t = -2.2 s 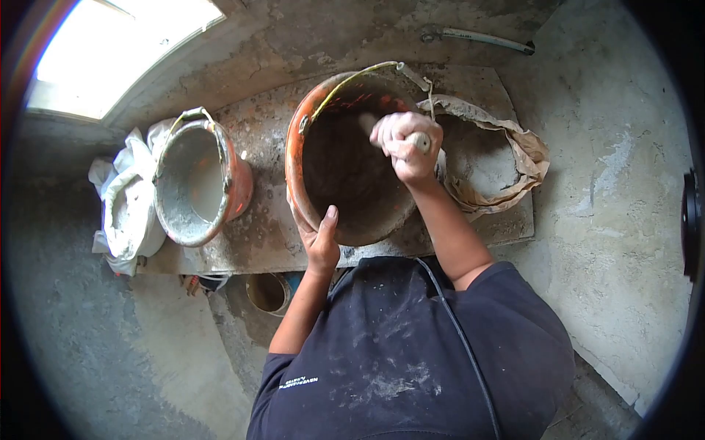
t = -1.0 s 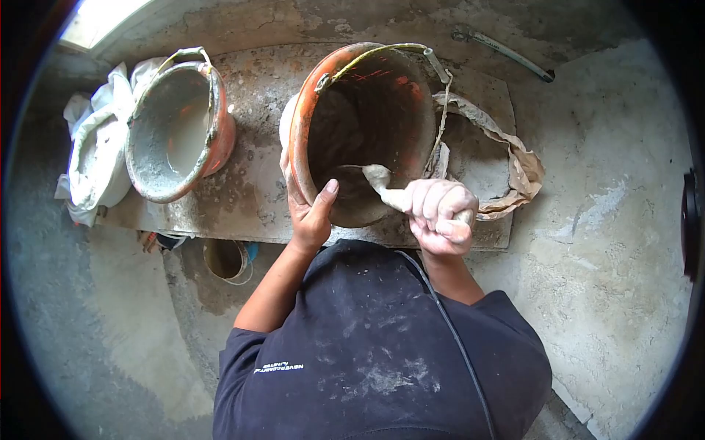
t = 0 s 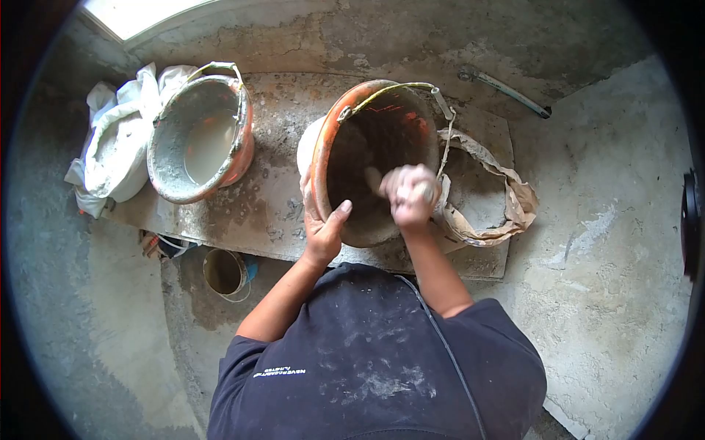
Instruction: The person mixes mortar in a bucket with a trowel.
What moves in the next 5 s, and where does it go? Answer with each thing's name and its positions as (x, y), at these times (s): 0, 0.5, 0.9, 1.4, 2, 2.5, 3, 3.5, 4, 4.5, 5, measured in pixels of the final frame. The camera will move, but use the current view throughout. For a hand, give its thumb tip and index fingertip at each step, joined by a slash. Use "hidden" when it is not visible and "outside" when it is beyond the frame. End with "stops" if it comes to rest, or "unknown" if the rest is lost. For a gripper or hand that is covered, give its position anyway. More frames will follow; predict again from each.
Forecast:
large orange mortar bucket: (372, 163) (371, 163) (369, 166) (368, 168) (368, 167) (370, 163) (372, 161) (371, 166) (373, 160) (364, 157) (357, 157)
wooden-handled trowel: (374, 179) (379, 179) (386, 158) (373, 196) (397, 140) (387, 176) (388, 184) (411, 136) (383, 193) (394, 138) (385, 174)
left hand: (349, 206)/(322, 166) (345, 209)/(318, 168) (341, 212)/(307, 168) (345, 213)/(307, 167) (346, 216)/(308, 172) (336, 215)/(298, 171) (337, 207)/(303, 165) (334, 214)/(304, 174) (334, 201)/(304, 162) (323, 192)/(294, 161) (319, 198)/(289, 169)
right hand: (405, 188)/(411, 194) (385, 213)/(392, 212) (411, 158)/(415, 167) (399, 245)/(410, 241) (407, 170)/(412, 173) (409, 189)/(414, 195) (386, 222)/(396, 226) (419, 162)/(423, 166) (406, 225)/(414, 228) (396, 159)/(400, 164) (414, 166)/(410, 175)

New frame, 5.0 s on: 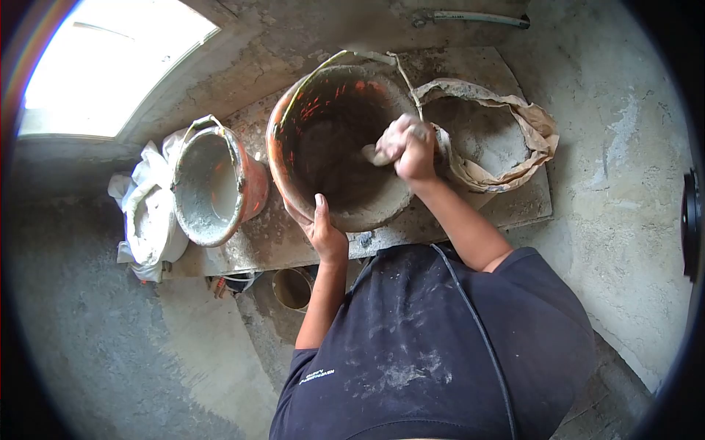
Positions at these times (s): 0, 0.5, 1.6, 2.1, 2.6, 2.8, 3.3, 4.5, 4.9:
large orange mortar bucket: (344, 148) (348, 148) (355, 159) (356, 163) (359, 159) (352, 152) (361, 148) (357, 153) (357, 153)
wooden-handled trowel: (372, 154) (371, 152) (352, 137) (370, 124) (359, 139) (366, 132) (379, 118) (396, 158) (384, 132)
left hand: (324, 199)/(288, 185) (324, 195)/(291, 179) (335, 199)/(299, 181) (342, 199)/(307, 178) (347, 203)/(307, 180) (340, 199)/(299, 180) (340, 202)/(315, 186) (341, 206)/(303, 189) (336, 203)/(300, 186)
right hand: (398, 135)/(398, 145) (383, 178)/(388, 177) (371, 163)/(379, 162) (412, 131)/(416, 131) (407, 141)/(415, 144) (418, 137)/(420, 143) (404, 131)/(409, 134) (416, 183)/(407, 167) (407, 158)/(401, 142)

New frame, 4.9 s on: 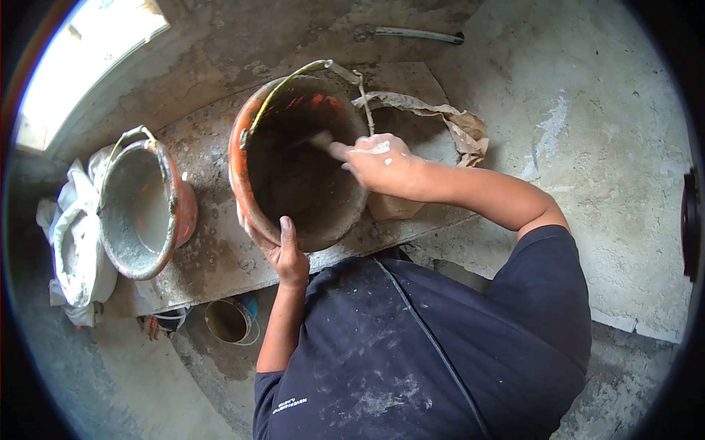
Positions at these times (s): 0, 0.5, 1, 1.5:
large orange mortar bucket: (300, 163) (294, 177) (260, 217) (252, 210)
wooden-handled trowel: (325, 142) (319, 155) (317, 192) (312, 236)
left hand: (281, 218)/(240, 202) (263, 224)/(231, 207) (229, 276)/(203, 262) (177, 224)/(201, 213)
right hand: (348, 167)/(342, 152) (339, 181)/(331, 161) (356, 228)/(341, 207) (347, 273)/(348, 249)

